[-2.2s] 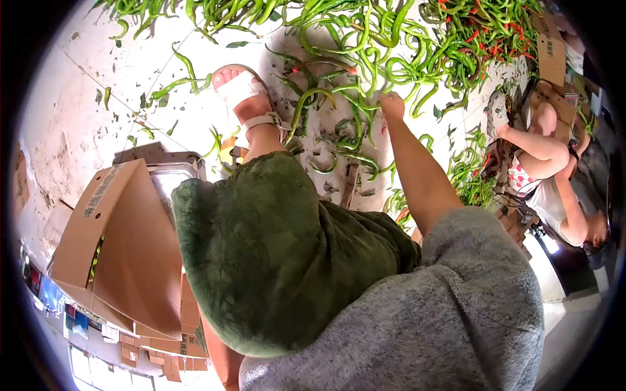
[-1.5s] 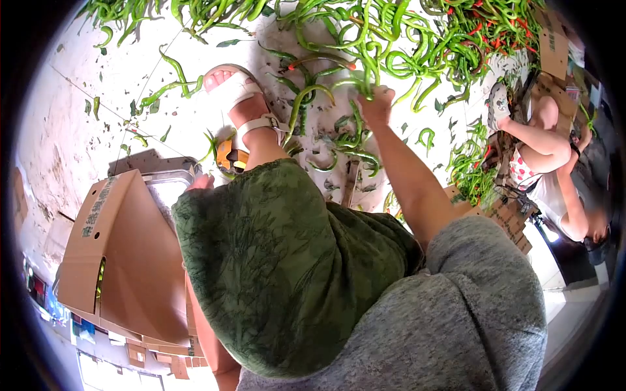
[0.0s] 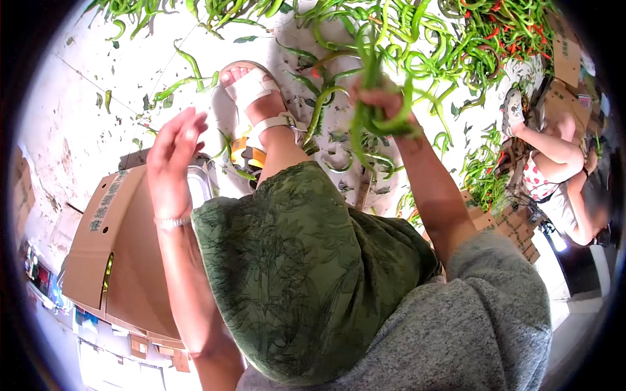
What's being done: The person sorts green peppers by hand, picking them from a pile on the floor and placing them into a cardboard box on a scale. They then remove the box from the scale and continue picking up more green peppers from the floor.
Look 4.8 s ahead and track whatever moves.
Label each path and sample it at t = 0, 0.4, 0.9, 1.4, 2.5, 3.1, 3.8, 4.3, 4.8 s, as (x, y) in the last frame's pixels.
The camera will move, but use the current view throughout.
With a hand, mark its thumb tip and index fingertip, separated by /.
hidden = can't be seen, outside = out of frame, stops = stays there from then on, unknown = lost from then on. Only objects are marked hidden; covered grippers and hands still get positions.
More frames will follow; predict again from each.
bunch of curly green peppers: (379, 103) (225, 65) (188, 85) (167, 145) (167, 147) (222, 101) (173, 145) (173, 144) (165, 144)
red-tinged green pepper: (335, 57) (339, 59) (344, 63) hidden (353, 154) stops
left hand: (190, 123)/(192, 107) (176, 55)/(224, 28) (190, 83)/(195, 62) (150, 127)/(160, 128) (145, 132)/(155, 131) (222, 93)/(229, 73) (161, 132)/(170, 109) (158, 131)/(166, 116) (154, 135)/(159, 119)
right hand: (361, 97)/(353, 89) (196, 38)/(182, 6) (322, 100)/(315, 93) (356, 59)/(356, 46) (351, 68)/(353, 76) (248, 84)/(252, 79) (357, 16)/(366, 22) outside outside

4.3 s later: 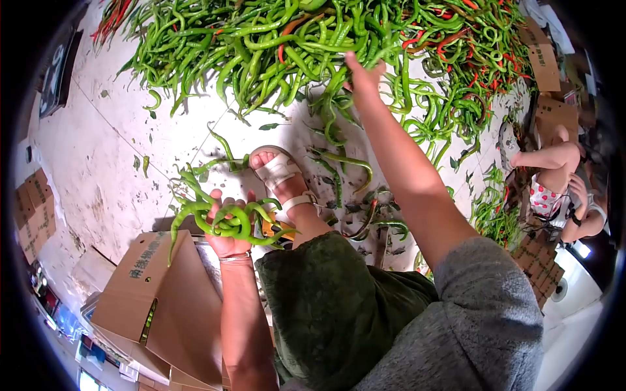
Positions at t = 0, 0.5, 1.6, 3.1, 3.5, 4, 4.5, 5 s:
bunch of curly green peppers: (223, 217) (218, 217) (212, 228) outside hidden hidden hidden hidden
bunch of long green peppers: hidden hidden (373, 59) hidden outside outside (162, 364) (174, 380)
left hand: (210, 205)/(217, 194) (208, 209)/(212, 196) (200, 223)/(201, 206) outside outside outside outside outside
right hand: (353, 57)/(380, 65) (337, 35)/(371, 52) (358, 66)/(380, 61) unknown

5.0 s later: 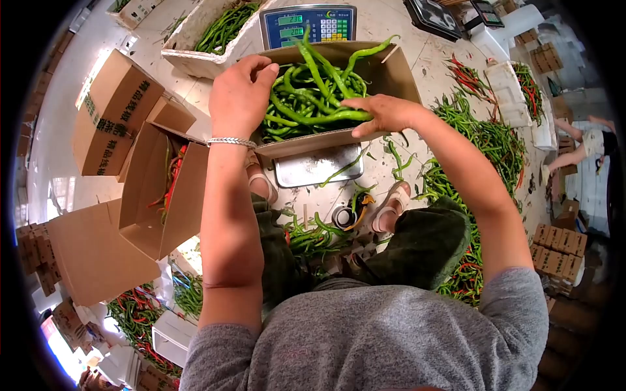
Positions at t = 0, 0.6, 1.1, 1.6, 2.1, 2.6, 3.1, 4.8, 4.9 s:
thin green pepper: (344, 168) (344, 168) (344, 168) (344, 168) (333, 171) (315, 201) hidden hidden hidden
left hand: (272, 67)/(266, 66) (247, 44)/(254, 40) (244, 41)/(250, 36) (228, 42)/(234, 36) (225, 45)/(231, 37) (201, 50)/(206, 43) (184, 58)/(189, 49) unknown
right hand: (359, 133)/(349, 101) (388, 83)/(373, 73) (283, 106)/(281, 97) (359, 37)/(351, 30) (349, 179)/(344, 171) (343, 190)/(337, 186) (315, 73)/(321, 69) unknown

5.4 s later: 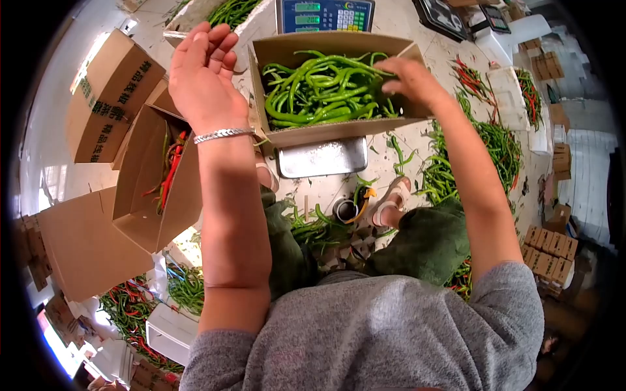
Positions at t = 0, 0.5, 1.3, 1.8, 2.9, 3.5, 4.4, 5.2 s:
open cardboard box of green peppers: (338, 90) (338, 90) (338, 90) (338, 90) (338, 90) (338, 90) (342, 119) (339, 115)
left hand: (198, 35)/(206, 27) (313, 23)/(328, 22) (410, 178)/(410, 173) (420, 178)/(416, 171) (392, 204)/(398, 194) (380, 200)/(382, 187) (381, 234)/(383, 228) (383, 231)/(385, 228)
right hand: (386, 85)/(380, 68) (450, 152)/(448, 151) (379, 178)/(378, 176) (406, 162)/(419, 161) (477, 168)/(476, 160) unknown

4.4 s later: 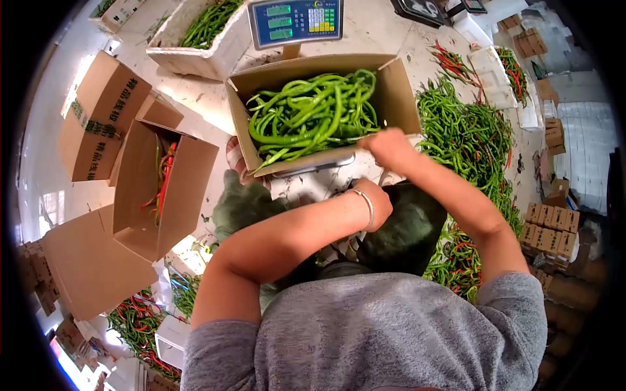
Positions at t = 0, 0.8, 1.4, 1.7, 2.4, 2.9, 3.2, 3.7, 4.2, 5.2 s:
curved green pepper: hidden (367, 99) (370, 112) (372, 111) (378, 102) (415, 67) (316, 102) (316, 102) (316, 102) hidden
long straight green pepper: hidden hidden (368, 120) (368, 120) (368, 120) (368, 120) (368, 120) (368, 101) (321, 106) hidden
right hand: (374, 148)/(368, 149) (364, 134)/(364, 129) (379, 105)/(375, 102) (378, 101)/(378, 97) (379, 74)/(377, 69) (408, 24)/(412, 5) (356, 71)/(356, 59) (408, 97)/(401, 88) (334, 110)/(321, 91) (378, 145)/(369, 137)

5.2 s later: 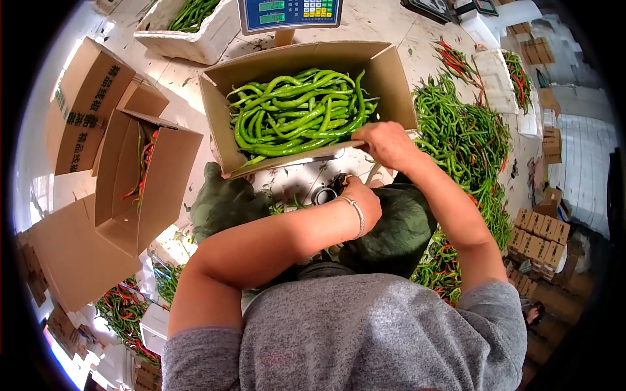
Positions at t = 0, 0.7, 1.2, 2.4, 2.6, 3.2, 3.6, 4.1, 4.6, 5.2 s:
open cardboard box of green peppers: (307, 108) (298, 88) stops
yellowish-brown long pepper: hidden hidden hidden (460, 195) (460, 195) (449, 170) (431, 150) (417, 141) (415, 148) (417, 149)
left hand: (359, 218)/(359, 214) (354, 203)/(358, 194) (347, 199)/(348, 188) (377, 191)/(382, 185) (381, 188)/(386, 183) (422, 173)/(416, 167) (421, 161)/(423, 158) (409, 155)/(413, 150) stops
right hand: (368, 148)/(359, 138) (430, 173)/(430, 161) (445, 170)/(452, 156) (441, 145)/(453, 144) (449, 179)/(460, 181) (431, 176)/(429, 175) (439, 179)/(446, 176) (418, 190)/(436, 182) (439, 174)/(449, 171) (446, 165)/(449, 163)

